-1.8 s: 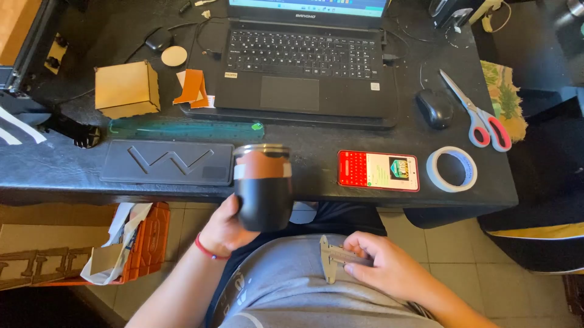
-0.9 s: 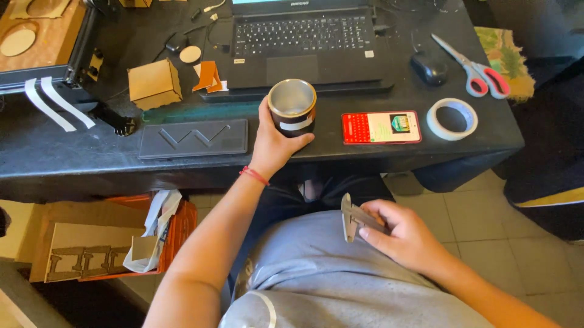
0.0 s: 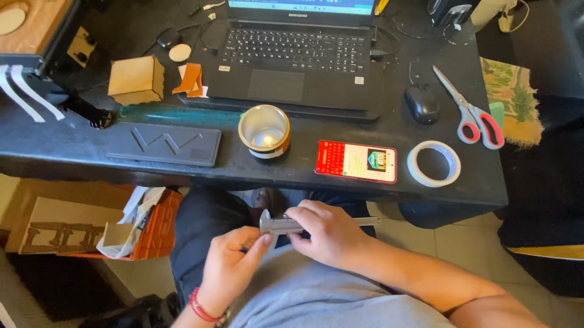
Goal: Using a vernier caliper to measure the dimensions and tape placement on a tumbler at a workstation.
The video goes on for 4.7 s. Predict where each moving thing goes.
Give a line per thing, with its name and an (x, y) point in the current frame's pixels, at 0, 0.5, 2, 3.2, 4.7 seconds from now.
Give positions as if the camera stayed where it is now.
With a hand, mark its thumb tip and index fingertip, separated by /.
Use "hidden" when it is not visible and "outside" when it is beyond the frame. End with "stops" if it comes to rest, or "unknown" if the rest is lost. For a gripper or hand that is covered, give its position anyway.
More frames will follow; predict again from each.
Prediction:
black metal tumbler with tape: (265, 132) (265, 132) (265, 132) (262, 133) (247, 272)
steel vernier caliper: (299, 225) (263, 232) (262, 250) (344, 251) (351, 271)
left hand: (268, 238)/(265, 245) (234, 240)/(230, 255) (203, 250)/(190, 255) (270, 165)/(243, 104) (232, 300)/(258, 246)
right hand: (294, 232)/(290, 216) (263, 240)/(257, 226) (285, 259)/(285, 242) (344, 259)/(351, 253) (369, 291)/(364, 272)

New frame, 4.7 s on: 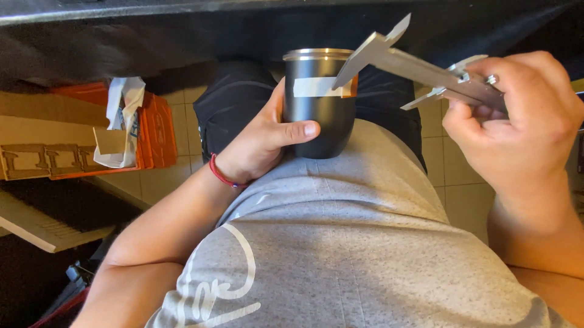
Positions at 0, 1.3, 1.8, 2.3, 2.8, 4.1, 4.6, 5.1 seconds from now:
steel vernier caliper: (447, 80) (457, 136) (446, 138) (420, 137) (390, 123) (362, 113) stops
left hand: (316, 129)/(321, 75) (321, 138)/(325, 79) (319, 143)/(324, 84) (317, 146)/(324, 84) (317, 144)/(323, 84) (311, 143)/(318, 87) (254, 108)/(329, 85) (261, 106)/(330, 87)
right hand: (471, 98)/(473, 71) (461, 121)/(502, 72) (464, 128)/(475, 113) (448, 128)/(457, 115) (427, 120)/(431, 115) (406, 110)/(413, 110) (406, 113)/(417, 113) (410, 115)/(421, 122)

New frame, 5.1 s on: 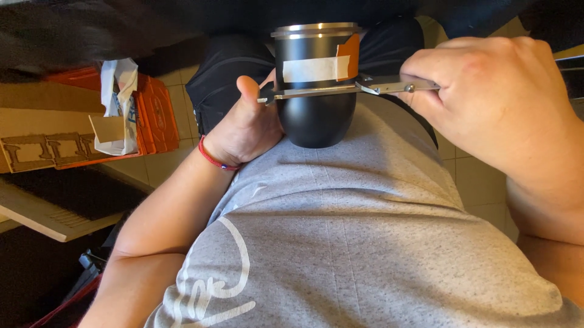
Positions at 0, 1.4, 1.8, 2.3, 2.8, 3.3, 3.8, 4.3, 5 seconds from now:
black metal tumbler with tape: (317, 84) (316, 84) (316, 84) (315, 79) (316, 76) (312, 88) (304, 90) (302, 87) (302, 84)
steel vernier caliper: (360, 88) (361, 89) (361, 90) (358, 81) (361, 80) outside outside outside outside
left hand: (242, 86)/(325, 59) (247, 86)/(325, 61) (248, 88)/(324, 62) (245, 79)/(326, 60) (227, 54)/(323, 45) (236, 56)/(321, 54) (242, 63)/(313, 64) (245, 62)/(312, 62) (285, 106)/(306, 60)
right hand: (417, 86)/(429, 94) (409, 90)/(427, 95) (410, 88)/(428, 96) (395, 83)/(407, 75) (392, 81)/(416, 77) outside outside outside outside

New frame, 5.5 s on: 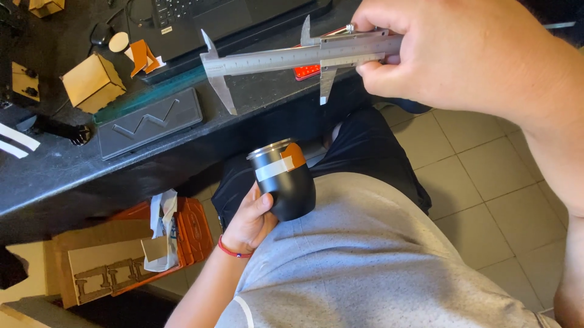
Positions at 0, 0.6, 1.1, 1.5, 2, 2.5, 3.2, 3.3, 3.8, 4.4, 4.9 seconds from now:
steel vernier caliper: (319, 55) (321, 56) (321, 55) (320, 59) (319, 61) (321, 61) (321, 65) (322, 69) (323, 70) (313, 133) (311, 160)
right hand: (380, 68)/(386, 61) (379, 74)/(378, 59) (379, 73)/(384, 63) (379, 65)/(389, 63) (378, 74)/(386, 68) (384, 68)/(399, 63) (383, 76)/(398, 70) (380, 72)/(396, 67) (382, 73)/(397, 70) (346, 127)/(346, 123) (334, 147)/(343, 146)

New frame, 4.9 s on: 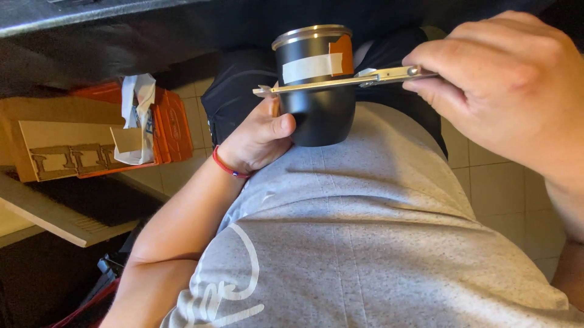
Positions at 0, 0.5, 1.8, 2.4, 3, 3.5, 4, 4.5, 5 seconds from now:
black metal tumbler with tape: (316, 86) (318, 90) (319, 92) (326, 104) (322, 103) (325, 104) (324, 103) (326, 102) (318, 93)
steel vernier caliper: (361, 79) (359, 85) (360, 94) (377, 117) (376, 127) (375, 123) (374, 124) (373, 113) (444, 83)
left hand: (288, 123)/(325, 83) (260, 117)/(321, 73) (254, 101)/(319, 69) (265, 120)/(317, 70) (264, 126)/(315, 74) (266, 125)/(317, 74) (266, 124)/(317, 74) (263, 97)/(323, 74) (259, 97)/(320, 73)
right hand: (399, 69)/(416, 71) (399, 73)/(413, 75) (407, 77)/(409, 83) (422, 87)/(416, 95) (432, 94)/(416, 109) (426, 96)/(414, 104) (425, 98)/(413, 104) (417, 98)/(413, 94) (496, 92)/(500, 80)

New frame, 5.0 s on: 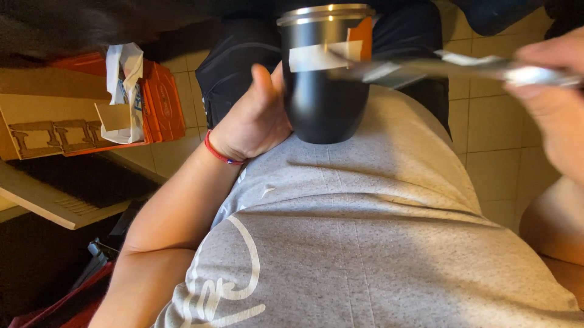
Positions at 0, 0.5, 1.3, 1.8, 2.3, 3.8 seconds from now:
black metal tumbler with tape: (326, 74) (325, 84) (320, 79) outside outside hidden
steel vernier caliper: (461, 67) (569, 48) (558, 30) (552, 22) outside (382, 47)
left hand: (260, 76)/(329, 50) (303, 142)/(322, 54) (306, 127)/(316, 39) outside outside (291, 49)/(294, 26)
right hand: (516, 78)/(523, 65) (546, 78)/(545, 73) (497, 85)/(524, 75) (497, 78)/(514, 75) outside (412, 68)/(435, 31)

